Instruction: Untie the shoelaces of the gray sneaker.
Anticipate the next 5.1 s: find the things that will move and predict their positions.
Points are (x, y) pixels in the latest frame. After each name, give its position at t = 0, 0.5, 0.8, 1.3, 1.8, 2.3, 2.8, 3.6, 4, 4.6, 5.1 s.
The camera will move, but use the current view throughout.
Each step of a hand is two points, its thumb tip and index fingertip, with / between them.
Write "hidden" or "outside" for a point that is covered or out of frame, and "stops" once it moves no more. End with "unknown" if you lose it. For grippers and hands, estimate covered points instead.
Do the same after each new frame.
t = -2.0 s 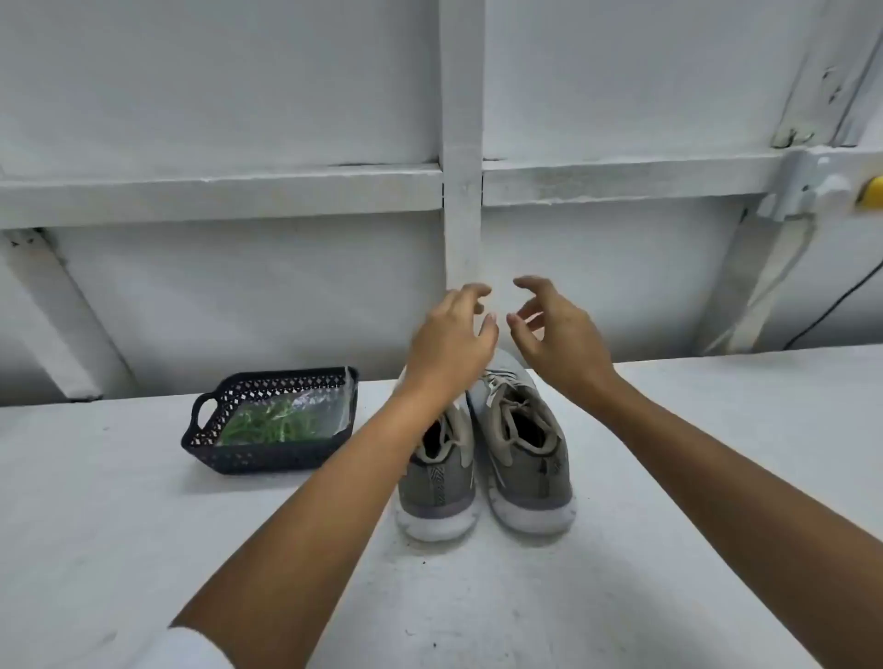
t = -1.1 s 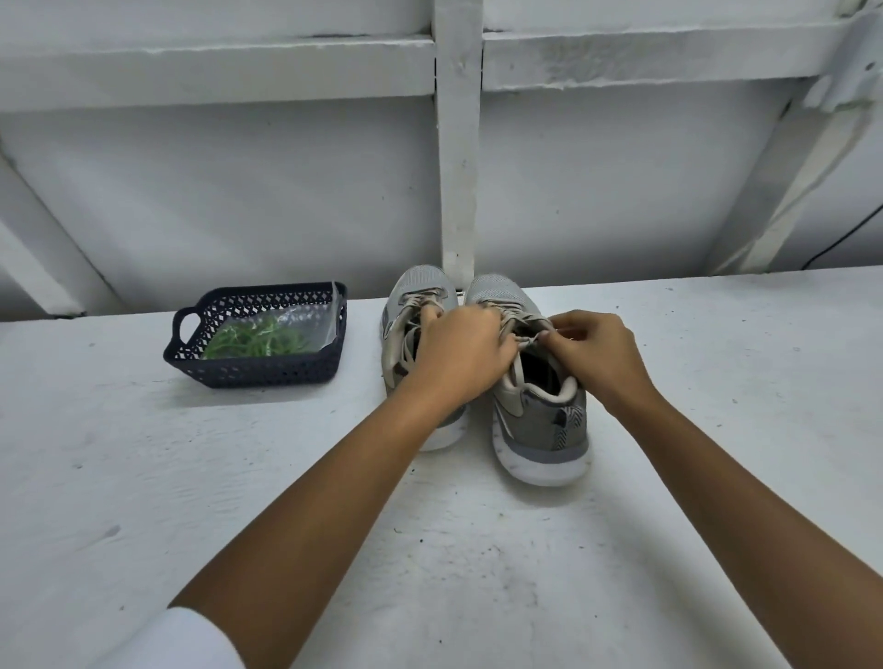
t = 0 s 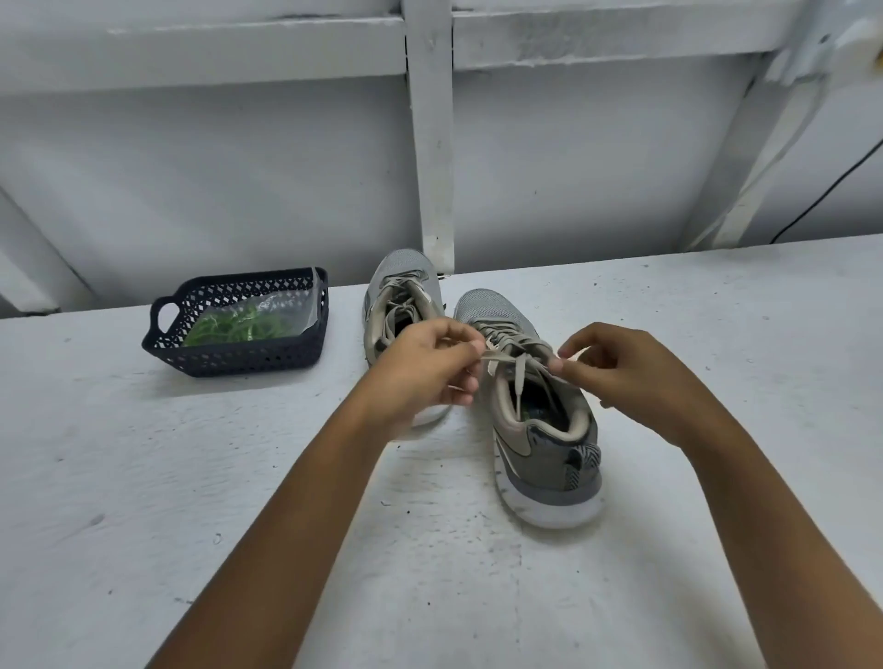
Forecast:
gray sneaker with laces: (535, 414) (541, 418) (541, 420) (541, 418) (544, 416) (547, 416) (547, 417) (544, 416) (538, 415) (530, 413) (501, 435)
gray sneaker with laces: (402, 320) (402, 320) (402, 320) (402, 320) (402, 320) (402, 320) (402, 320) (402, 320) (402, 320) (407, 333) (382, 329)
left hand: (482, 346)/(486, 345) (525, 352)/(491, 339) (502, 333)/(497, 349) (502, 343)/(500, 345) (532, 364)/(505, 310) (514, 353)/(513, 332) (501, 321)/(514, 328) (501, 320)/(513, 320) (455, 446)/(462, 433) (436, 360)/(405, 333) (372, 359)/(351, 325)
right hand: (545, 359)/(556, 362) (559, 360)/(543, 372) (517, 381)/(530, 366) (533, 359)/(539, 357) (521, 334)/(522, 339) (512, 279)/(499, 236) (527, 365)/(520, 352) (633, 337)/(574, 335) (605, 335)/(570, 361) (539, 373)/(527, 349) (524, 383)/(504, 362)

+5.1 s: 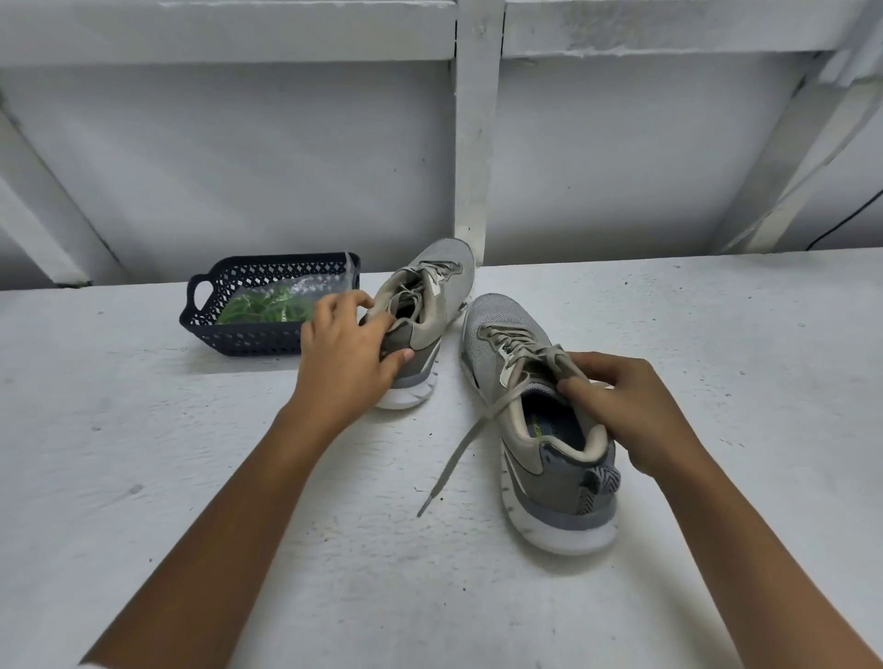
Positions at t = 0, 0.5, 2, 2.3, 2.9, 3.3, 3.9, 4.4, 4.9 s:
left hand: (407, 346)/(387, 312) (507, 363)/(485, 329) (519, 409)/(493, 344) (516, 408)/(494, 344) (515, 410)/(495, 353) (526, 401)/(500, 359) (522, 410)/(500, 359) (518, 409)/(498, 359) (515, 409)/(497, 360)
right hand: (561, 378)/(542, 356) (556, 356)/(553, 363) (557, 351)/(556, 363) (568, 347)/(556, 366) (559, 353)/(544, 375) (575, 324)/(561, 346) (554, 365)/(548, 372) (596, 343)/(595, 361) (556, 379)/(547, 380)

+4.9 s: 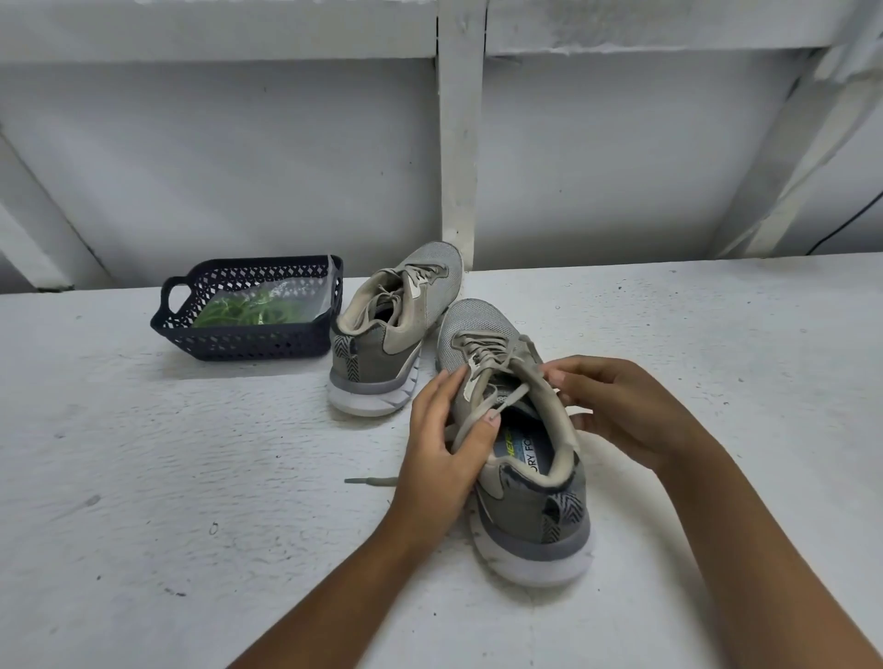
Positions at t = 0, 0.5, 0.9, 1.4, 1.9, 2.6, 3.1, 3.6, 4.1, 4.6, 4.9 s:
left hand: (493, 415)/(476, 362) (493, 414)/(477, 364) (494, 413)/(477, 361) (483, 403)/(475, 365) (471, 369)/(489, 361) (475, 325)/(484, 326) (492, 356)/(489, 364) (469, 376)/(480, 361) (469, 375)/(482, 364) (449, 328)/(463, 338) (465, 317)/(466, 323)
right hand: (538, 383)/(530, 385) (609, 322)/(598, 336) (585, 335)/(578, 373) (539, 346)/(534, 379) (541, 381)/(529, 373) stops

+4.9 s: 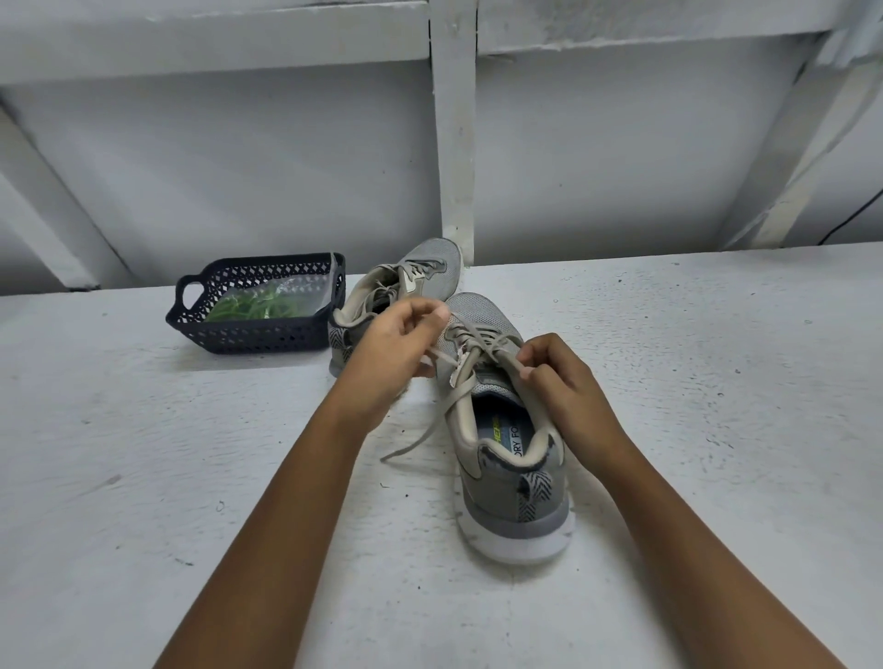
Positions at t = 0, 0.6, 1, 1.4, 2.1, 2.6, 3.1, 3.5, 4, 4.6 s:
left hand: (451, 309)/(453, 315) (368, 288)/(371, 310) (450, 363)/(447, 365) (356, 320)/(385, 333) (478, 408)/(468, 347) (478, 408)/(472, 359) stops
right hand: (525, 372)/(515, 367) (525, 373)/(515, 368) (526, 371)/(513, 349) (526, 364)/(494, 344) (527, 352)/(530, 385) (502, 349)/(502, 359) (513, 347)/(507, 354) (512, 351)/(502, 358) (516, 362)/(508, 360) (514, 361)/(502, 355)

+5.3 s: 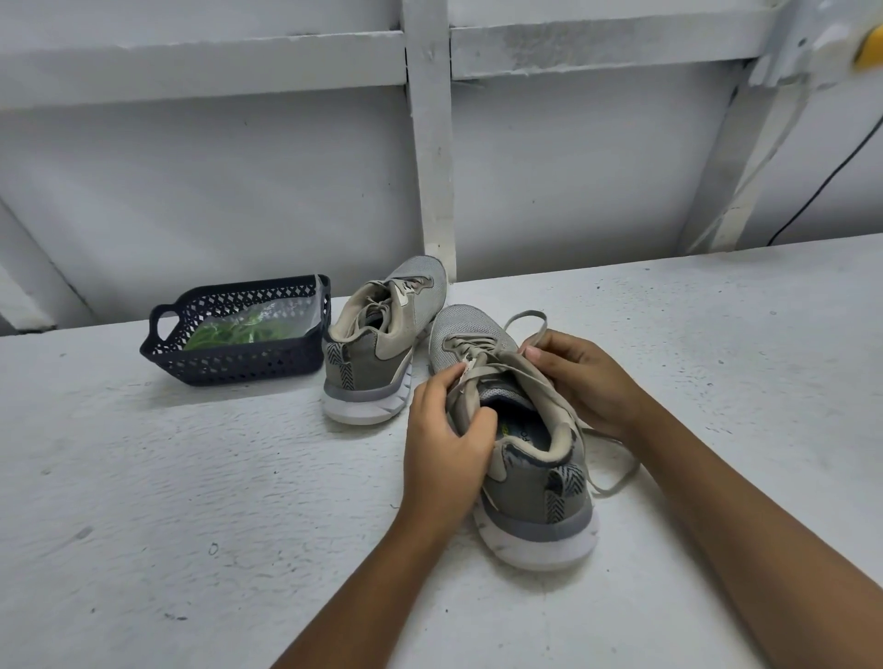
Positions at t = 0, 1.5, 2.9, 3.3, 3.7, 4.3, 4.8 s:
left hand: (486, 412)/(474, 359) (457, 359)/(470, 353) (464, 305)/(463, 311) (440, 323)/(448, 329) (451, 300)/(451, 304) (413, 307)/(407, 294) (374, 324)/(369, 315)

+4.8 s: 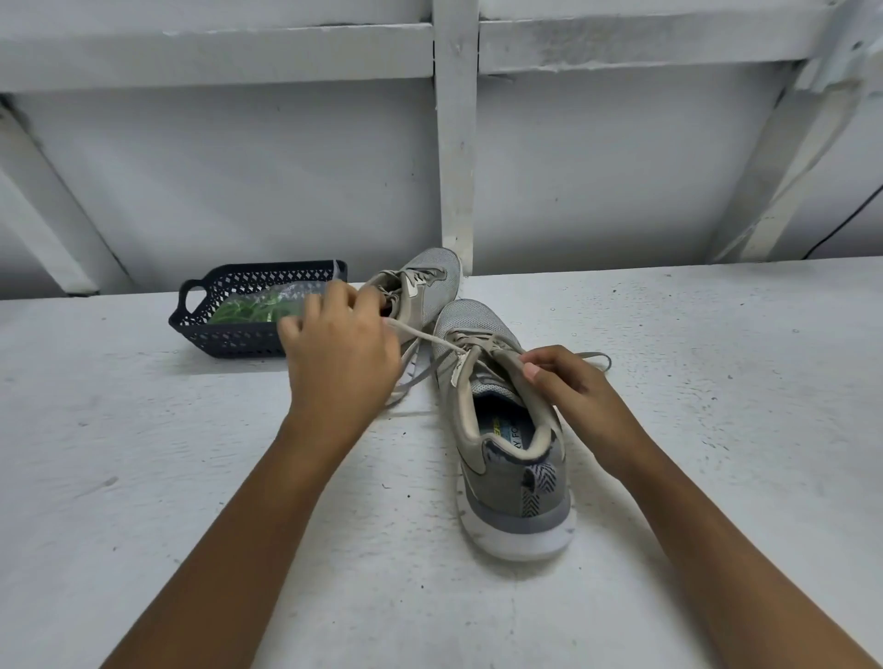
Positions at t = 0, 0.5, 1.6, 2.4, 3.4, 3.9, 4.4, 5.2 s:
left hand: (379, 315)/(376, 305) (398, 320)/(412, 324) (485, 411)/(478, 377) (480, 409)/(471, 350) stops
right hand: (522, 365)/(513, 366) (523, 365)/(512, 367) (509, 330)/(525, 384) (491, 321)/(492, 329) (513, 330)/(513, 342) (517, 294)/(515, 318) (539, 300)/(531, 322) (516, 343)/(513, 354)

